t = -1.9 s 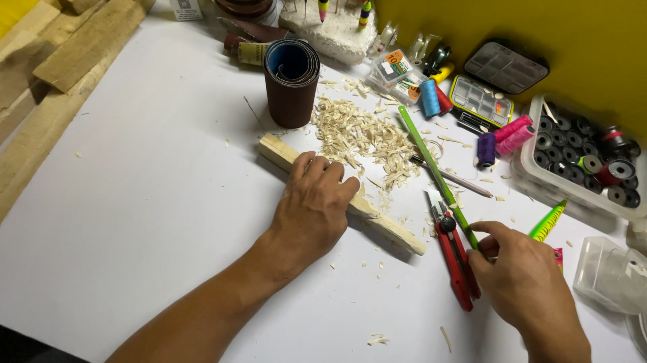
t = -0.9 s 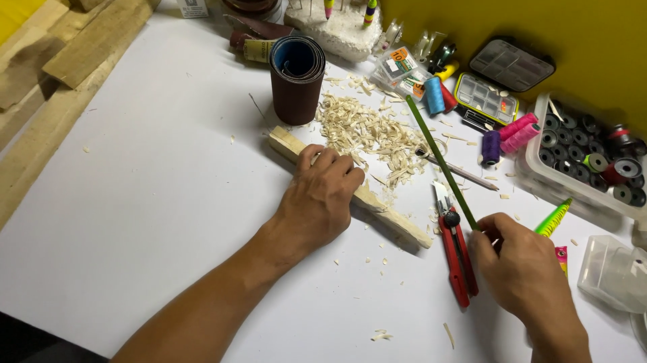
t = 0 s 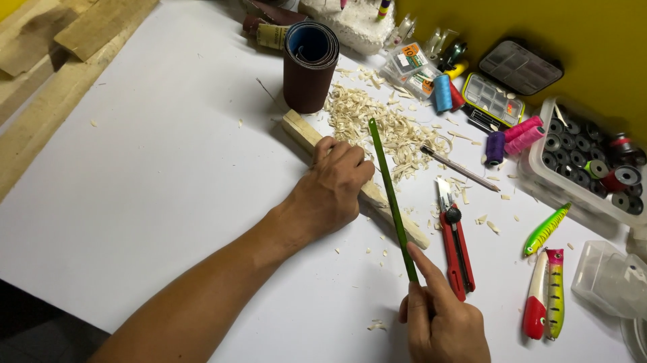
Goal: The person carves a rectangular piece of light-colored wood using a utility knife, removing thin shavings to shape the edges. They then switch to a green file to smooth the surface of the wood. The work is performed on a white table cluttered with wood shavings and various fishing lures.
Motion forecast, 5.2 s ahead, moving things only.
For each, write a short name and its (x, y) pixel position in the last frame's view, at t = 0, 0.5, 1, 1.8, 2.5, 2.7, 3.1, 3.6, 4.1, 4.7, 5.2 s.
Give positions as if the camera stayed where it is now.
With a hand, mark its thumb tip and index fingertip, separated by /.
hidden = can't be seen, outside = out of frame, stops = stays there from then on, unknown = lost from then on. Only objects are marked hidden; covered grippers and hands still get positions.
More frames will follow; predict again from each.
green hacksaw blade: (395, 210) (387, 200) (387, 196) (386, 210) (385, 216) (387, 228) (386, 233) (383, 184) (393, 182) (412, 202) (416, 206)
partly carved light wood stick: (354, 180) (356, 184) (355, 184) (354, 186) (353, 184) (354, 185) (355, 183) (359, 183) (377, 190) (384, 201) (395, 207)
left hand: (332, 183)/(350, 188) (337, 188)/(350, 193) (337, 189)/(349, 192) (337, 192)/(350, 195) (338, 192)/(357, 189) (337, 192)/(357, 190) (335, 195)/(356, 191) (380, 171)/(372, 181) (380, 165)/(374, 124) (383, 167)/(379, 135) (385, 175)/(389, 142)
right hand: (420, 293)/(411, 244) (404, 281)/(399, 236) (394, 280)/(395, 231) (395, 294)/(392, 243) (395, 305)/(393, 253) (397, 313)/(393, 261) (396, 327)/(393, 277) (376, 281)/(383, 224) (381, 287)/(394, 231) (394, 304)/(409, 250) (406, 306)/(417, 254)

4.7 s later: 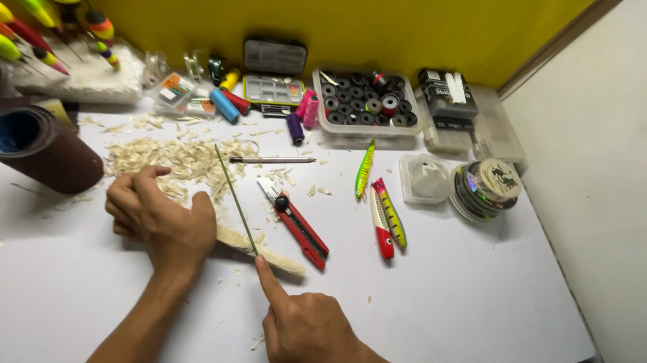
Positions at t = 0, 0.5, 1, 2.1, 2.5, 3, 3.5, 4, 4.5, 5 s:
green hacksaw blade: (243, 217) (245, 215) (250, 256) (250, 246) (245, 265) (253, 270) (251, 266) (255, 236) (250, 227) (242, 217)
partly carved light wood stick: (214, 232) (225, 232) (223, 233) (225, 232) (224, 233) (226, 232) (225, 233) (226, 215) (218, 203) (213, 203)
left hand: (195, 203)/(168, 178) (199, 210)/(183, 179) (190, 209)/(187, 182) (190, 210)/(186, 188) (192, 208)/(185, 186) (192, 207)/(186, 186) (191, 209)/(185, 185) (189, 195)/(181, 172) (175, 177)/(170, 160) (177, 178)/(167, 161)
right hand: (275, 314)/(263, 260) (288, 308)/(272, 258) (320, 336)/(287, 289) (300, 324)/(285, 270) (321, 344)/(281, 302) (323, 355)/(288, 308) (309, 349)/(287, 297) (298, 316)/(284, 262) (311, 303)/(284, 261) (303, 296)/(281, 247)

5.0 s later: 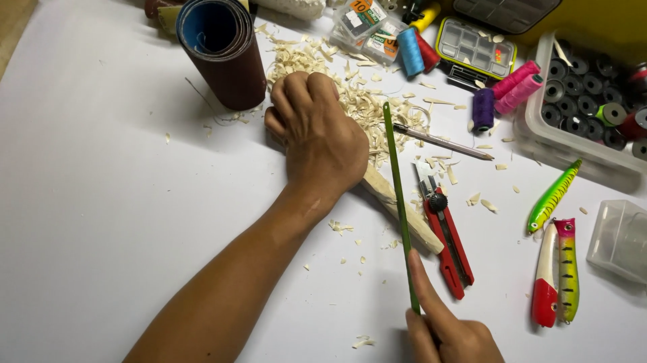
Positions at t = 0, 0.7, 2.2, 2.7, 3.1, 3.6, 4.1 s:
green hacksaw blade: (402, 215) (395, 174) (398, 197) (393, 215) stops
small clear hook box with orange label: (382, 43) (382, 43) (382, 43) (382, 43) (370, 77) (378, 49) (384, 48)
right hand: (416, 317)/(412, 252) (403, 267)/(403, 209) (402, 290)/(416, 224) (369, 81)/(396, 70) (373, 66)/(386, 64) (386, 77)/(382, 49) (393, 110)/(402, 93)

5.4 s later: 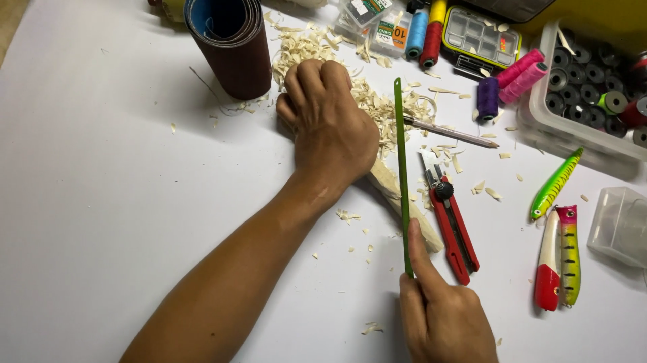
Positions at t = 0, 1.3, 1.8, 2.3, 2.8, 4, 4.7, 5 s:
green hacksaw blade: (404, 192) (404, 190) (404, 204) (404, 221) (405, 208) (405, 211) (405, 185) (403, 187)
right hand: (413, 284)/(412, 221) (410, 286)/(411, 222) (409, 306)/(411, 245) (412, 324)/(410, 264) (402, 305)/(409, 245) (413, 311)/(414, 253) (400, 281)/(407, 223) (400, 290)/(406, 231)

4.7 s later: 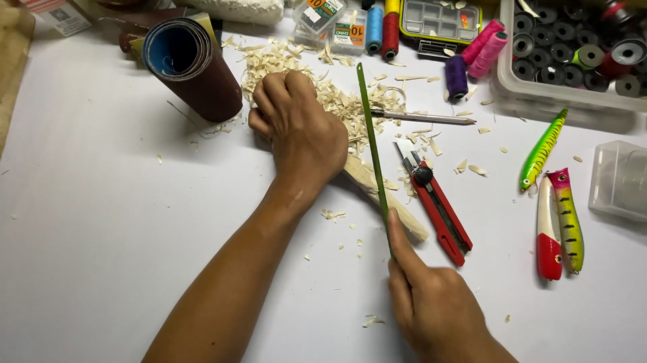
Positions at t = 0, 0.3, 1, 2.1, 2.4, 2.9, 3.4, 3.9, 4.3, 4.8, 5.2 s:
green hacksaw blade: (379, 176) (382, 179) (387, 209) (384, 192) (391, 229) (388, 217) (385, 210) (393, 225) (381, 189) (397, 249) (375, 147)
right hand: (393, 271)/(391, 213) (396, 280)/(392, 221) (404, 315)/(395, 252) (400, 283)/(393, 223) (414, 327)/(398, 272) (403, 316)/(396, 254) (394, 307)/(388, 246) (419, 327)/(405, 268) (399, 280)/(389, 223) (416, 330)/(398, 274) (387, 243)/(379, 185)

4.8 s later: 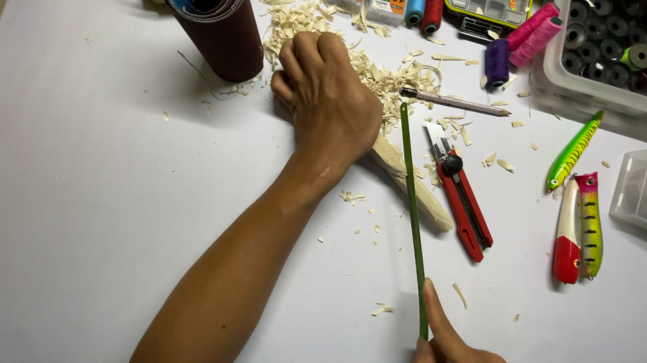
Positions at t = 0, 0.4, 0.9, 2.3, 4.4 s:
green hacksaw blade: (417, 239) (407, 128) (408, 183) hidden hidden
right hand: (429, 323)/(417, 265) (409, 232)/(406, 170) (416, 283)/(413, 224) unknown

